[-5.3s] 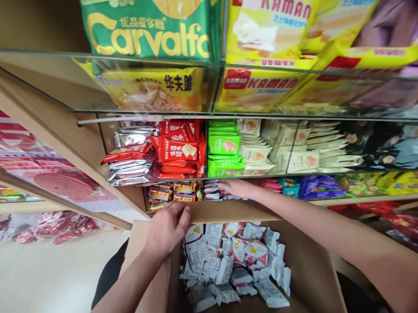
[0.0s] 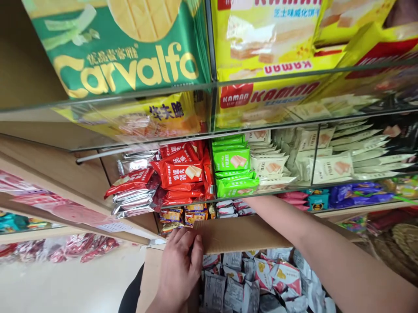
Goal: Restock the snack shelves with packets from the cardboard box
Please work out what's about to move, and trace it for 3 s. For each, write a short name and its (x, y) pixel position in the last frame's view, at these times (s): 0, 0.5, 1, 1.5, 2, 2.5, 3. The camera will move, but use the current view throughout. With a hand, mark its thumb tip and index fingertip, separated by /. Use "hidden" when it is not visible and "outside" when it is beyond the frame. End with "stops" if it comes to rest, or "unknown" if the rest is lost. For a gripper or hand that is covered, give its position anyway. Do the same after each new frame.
left hand: (199, 239)/(202, 244) (197, 240)/(201, 247) (194, 240)/(196, 248) (162, 204)/(162, 179) (172, 170)/(175, 155) (176, 177)/(177, 156) (123, 194)/(130, 173)

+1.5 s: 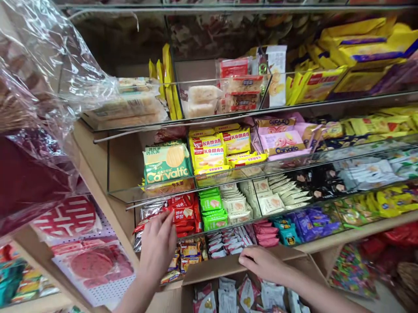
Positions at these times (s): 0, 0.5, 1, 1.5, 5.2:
bunch of red snack packets: (140, 229) (140, 229) (140, 229) (155, 220) outside
left hand: (176, 230)/(176, 216) (180, 212)/(182, 203) (182, 215)/(183, 204) (153, 228)/(156, 216) (180, 229)/(180, 218)
right hand: (242, 258)/(243, 267) (242, 256)/(244, 266) (245, 257)/(247, 269) (246, 258)/(249, 270) outside/(260, 309)

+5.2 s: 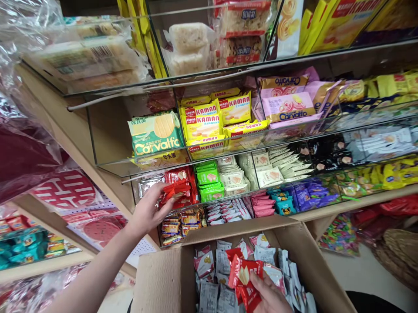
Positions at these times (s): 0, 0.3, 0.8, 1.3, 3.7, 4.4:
bunch of red snack packets: (246, 276) (245, 255) (248, 277) (251, 287) (260, 290) (251, 277)
left hand: (172, 199)/(172, 190) (220, 247)/(217, 234) (198, 214)/(197, 202) (183, 196)/(180, 173) (187, 181)/(183, 171) outside/(259, 294)
right hand: (253, 271)/(248, 263) (254, 253)/(249, 231) (257, 266)/(250, 268) (261, 276)/(254, 276) (258, 291)/(261, 282) (247, 310)/(242, 288)

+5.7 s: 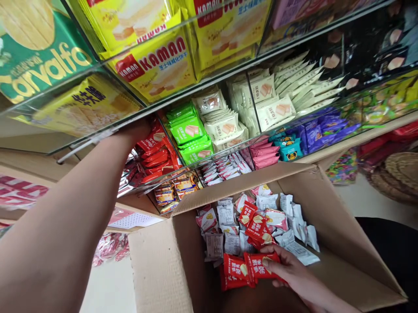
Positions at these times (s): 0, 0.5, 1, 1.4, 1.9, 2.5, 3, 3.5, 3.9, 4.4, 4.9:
bunch of red snack packets: (257, 237) (258, 233) (258, 233) (258, 233) (256, 235) (260, 248) (263, 260) (257, 255) (252, 251) (253, 245) (251, 245)
red wafer packet: hidden hidden hidden hidden (216, 227) (250, 231) (227, 250) (217, 241) hidden hidden hidden
red wafer packet: hidden hidden hidden hidden hidden hidden (259, 222) (238, 247) (254, 235) (258, 240) (251, 240)
bunch of silver foil packets: (114, 186) (114, 186) (114, 186) (114, 186) (114, 186) (114, 186) (114, 186) (114, 186) (114, 186) (119, 178) (100, 202)
right hand: (264, 260)/(262, 258) (265, 264)/(262, 258) (263, 263)/(261, 258) (264, 264)/(261, 259) (264, 237)/(255, 228) (263, 219)/(263, 210) (270, 223)/(265, 211) (240, 258)/(240, 243) (256, 239)/(257, 234) (259, 243)/(261, 241) (255, 243)/(259, 243)

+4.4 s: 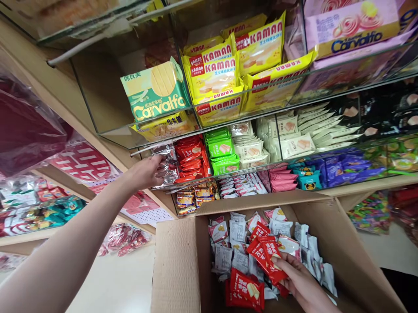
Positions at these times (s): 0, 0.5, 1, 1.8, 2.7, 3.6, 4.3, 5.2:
bunch of red snack packets: (266, 255) (265, 253) (252, 254) stops
bunch of silver foil packets: (165, 172) (162, 185) (194, 225) (220, 249) (235, 256) (242, 257) (234, 236) (170, 205)
silver foil packet: hidden hidden hidden hidden hidden hidden (254, 228) (160, 164)
left hand: (162, 178)/(163, 161) (163, 200)/(163, 185) (191, 219)/(201, 222) (208, 233)/(217, 233) (156, 174)/(160, 174) (160, 177)/(165, 160) (231, 244)/(226, 228) (171, 201)/(160, 178)
right hand: (271, 258)/(273, 258) (267, 257)/(271, 260) (238, 233)/(232, 221) (232, 238)/(229, 220) (242, 250)/(244, 239) (251, 252)/(250, 247) (249, 233)/(241, 218) (170, 165)/(167, 157)

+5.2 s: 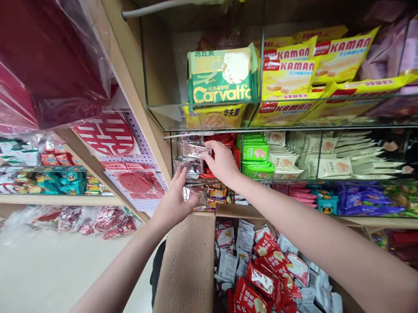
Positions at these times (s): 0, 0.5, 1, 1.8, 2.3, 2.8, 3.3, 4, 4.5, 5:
bunch of silver foil packets: (195, 197) (192, 195) (191, 195) (190, 200) (194, 196) (191, 193) (188, 186) (207, 189) (200, 141) (190, 144)
left hand: (197, 192)/(187, 166) (194, 194)/(189, 167) (192, 192)/(188, 169) (189, 197)/(181, 192) (194, 187)/(189, 166) (191, 188)/(190, 164) (191, 192)/(173, 165) (204, 188)/(205, 180) (204, 168)/(195, 149) (205, 169)/(193, 146)
right hand: (203, 154)/(201, 145) (194, 151)/(195, 152) (196, 152)/(196, 152) (196, 206)/(197, 194) (204, 148)/(200, 138) (195, 149)/(195, 142) (200, 187)/(198, 183) (213, 200)/(214, 192) (206, 140)/(207, 138) (191, 136)/(192, 136)

